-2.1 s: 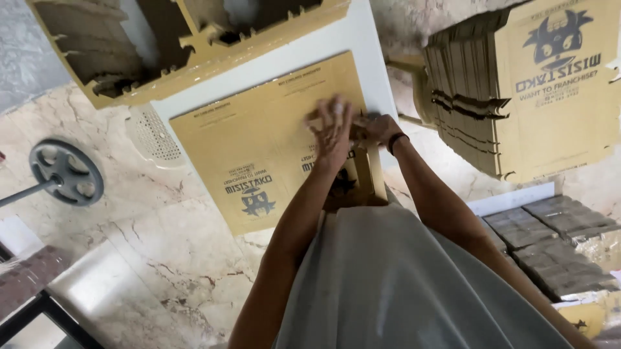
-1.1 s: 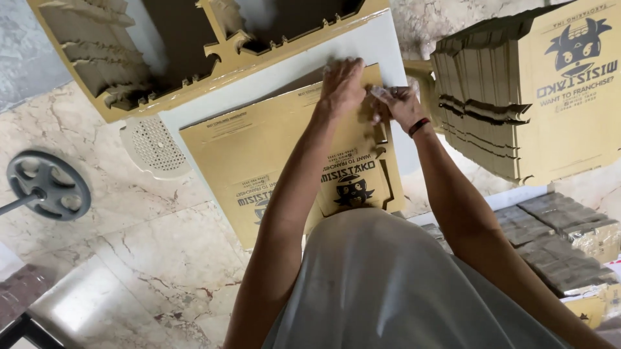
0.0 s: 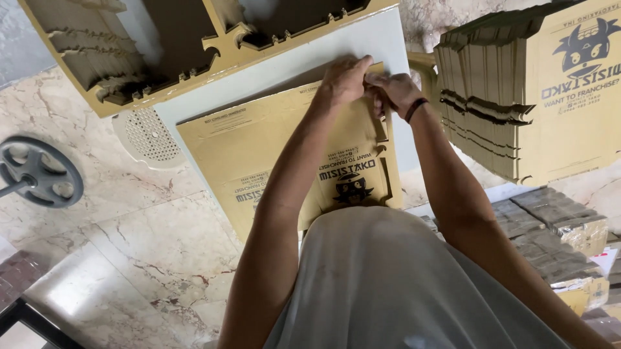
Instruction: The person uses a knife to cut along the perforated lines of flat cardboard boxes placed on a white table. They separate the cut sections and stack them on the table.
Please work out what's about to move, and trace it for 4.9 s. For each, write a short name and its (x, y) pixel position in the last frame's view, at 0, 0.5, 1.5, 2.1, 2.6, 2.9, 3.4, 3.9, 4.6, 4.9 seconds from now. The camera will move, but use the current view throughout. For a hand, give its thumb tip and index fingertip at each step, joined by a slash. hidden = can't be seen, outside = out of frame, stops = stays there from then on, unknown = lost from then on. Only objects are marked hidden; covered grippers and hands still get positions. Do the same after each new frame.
printed perforated cardboard sheets: (289, 155) (294, 155) (302, 149) (300, 189) (301, 183) (297, 184) (293, 188) (288, 173) (289, 164) (277, 172)
left hand: (357, 86)/(369, 67) (352, 81)/(359, 72) (256, 234)/(256, 231) (284, 229)/(283, 204) (308, 225)/(290, 189) (281, 213)/(289, 181) (272, 216)/(273, 186) (226, 219)/(236, 215) (221, 202)/(237, 204) (214, 201)/(226, 207)
right hand: (369, 76)/(366, 91) (369, 84)/(378, 103) (351, 224)/(349, 219) (295, 231)/(304, 235) (295, 238)/(302, 242) (275, 244)/(276, 238) (250, 245)/(248, 242) (248, 240)/(263, 242) (223, 199)/(245, 206) (213, 208)/(240, 208)

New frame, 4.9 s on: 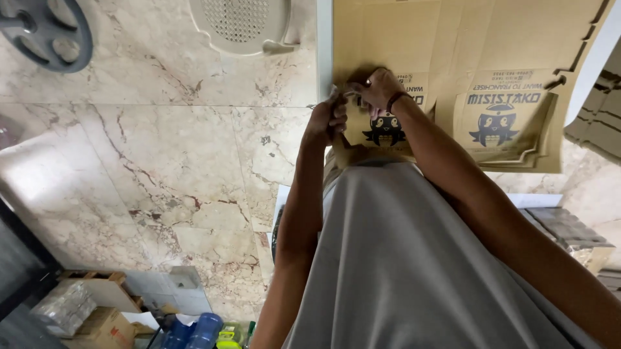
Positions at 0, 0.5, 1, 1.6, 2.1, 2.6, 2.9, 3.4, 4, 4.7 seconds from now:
printed perforated cardboard sheets: (451, 70) (445, 55) (449, 60) (457, 66) (451, 63) (453, 66) (453, 72) (455, 64) (446, 68) (450, 75)
left hand: (336, 89)/(349, 101) (346, 85)/(348, 97) (350, 80)/(355, 99) (348, 94)/(350, 104) (334, 72)/(342, 91) (343, 76)/(349, 84) (342, 75)/(348, 85) (380, 55)/(387, 72) (340, 143)/(352, 123) (352, 120)/(335, 97)
right hand: (344, 94)/(366, 107) (325, 81)/(352, 100) (346, 78)/(366, 95) (342, 75)/(367, 93) (343, 67)/(357, 99) (337, 80)/(362, 101) (346, 75)/(354, 94) (355, 81)/(352, 67) (449, 97)/(451, 102) (445, 123)/(443, 126)

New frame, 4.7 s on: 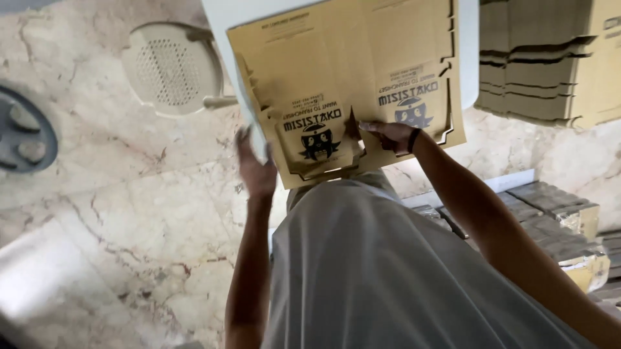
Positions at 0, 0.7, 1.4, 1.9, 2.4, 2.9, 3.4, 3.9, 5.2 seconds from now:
printed perforated cardboard sheets: (351, 85) (368, 80) (368, 78) (367, 78) (366, 67) (364, 66) (372, 72) (368, 75) (366, 67)
left hand: (273, 142)/(252, 126) (354, 80)/(312, 44) (344, 88)/(312, 44) (334, 103)/(315, 52) (333, 97)/(314, 57) (343, 93)/(322, 60) (382, 88)/(366, 110) (370, 86)/(376, 105) (374, 73)/(388, 88)
right hand: (360, 126)/(365, 129) (367, 114)/(359, 128) (362, 101)/(359, 117) (362, 94)/(354, 115) (371, 87)/(365, 109) (357, 102)/(356, 119) (382, 97)/(391, 112) (378, 96)/(395, 103) (367, 88)/(379, 89)

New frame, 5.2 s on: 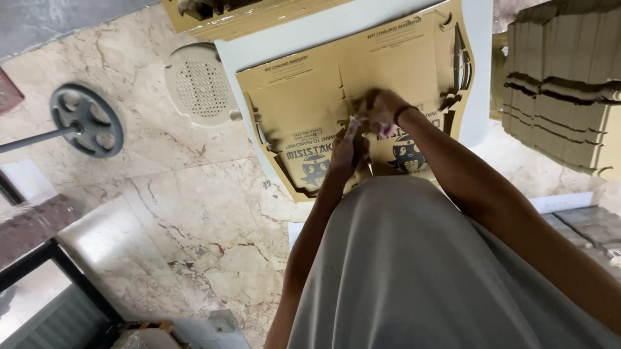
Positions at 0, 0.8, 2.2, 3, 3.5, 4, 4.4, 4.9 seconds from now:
printed perforated cardboard sheets: (351, 109) (354, 109) (338, 178) (361, 159) (339, 118) (330, 106) (348, 110) (355, 115)
left hand: (355, 119)/(370, 131) (380, 148)/(366, 154) (300, 233)/(302, 220) (376, 241)/(375, 233) (268, 198)/(264, 190) (361, 162)/(348, 139) (446, 156)/(424, 112) (446, 158)/(427, 113)
right hand: (353, 128)/(369, 126) (374, 111)/(388, 125) (395, 186)/(402, 173) (433, 209)/(436, 201) (436, 162)/(442, 158) (440, 162)/(438, 158) (441, 169)/(442, 172) (440, 170)/(440, 173)

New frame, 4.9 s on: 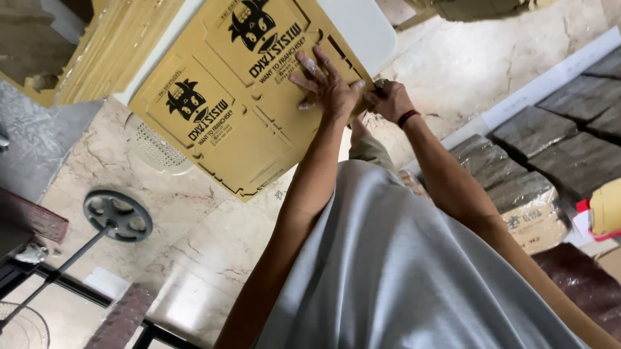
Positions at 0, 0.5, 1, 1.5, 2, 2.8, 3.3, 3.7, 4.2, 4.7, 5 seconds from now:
printed perforated cardboard sheets: (250, 92) (245, 95) (242, 93) (247, 93) (242, 95) (247, 93) (249, 93) (246, 94) (241, 104) (248, 106) (246, 109)
left hand: (363, 82)/(310, 51) (365, 82)/(308, 52) (358, 85)/(306, 51) (361, 85)/(310, 50) (340, 101)/(310, 52) (355, 101)/(317, 56) (351, 107)/(319, 57) (308, 121)/(320, 88) (291, 129)/(321, 108) (291, 131)/(323, 107) (283, 127)/(323, 106)
right hand: (366, 97)/(369, 100) (365, 91)/(372, 86) (365, 88)/(369, 87) (368, 91)/(373, 87) (361, 96)/(369, 88) (355, 91)/(360, 110) (356, 97)/(362, 117) (321, 125)/(325, 139) (303, 139)/(304, 157) (302, 142)/(304, 160) (292, 155)/(295, 163)

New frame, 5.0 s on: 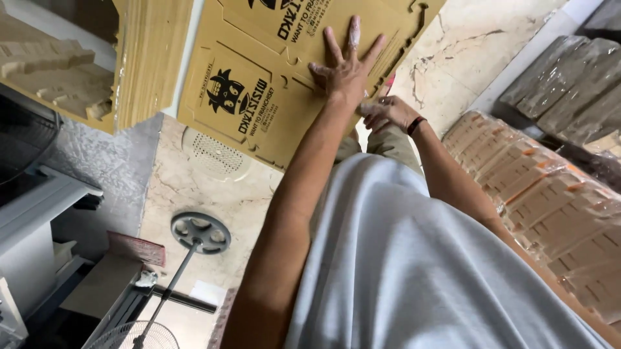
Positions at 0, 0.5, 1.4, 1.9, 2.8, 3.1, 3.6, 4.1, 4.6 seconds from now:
printed perforated cardboard sheets: (296, 68) (302, 60) (295, 47) (291, 47) (305, 48) (315, 46) (295, 29) (258, 57) (288, 36)
left hand: (342, 75)/(384, 32) (341, 64)/(382, 31) (341, 55)/(385, 15) (333, 55)/(385, 10) (439, 23)/(425, 17) (427, 45)/(427, 30) (399, 67)/(400, 65) (395, 51)/(394, 52) outside
right hand: (360, 105)/(363, 115) (364, 81)/(361, 91) (367, 77)/(365, 87) (360, 87)/(369, 99) outside (415, 4)/(418, 28) outside outside unknown

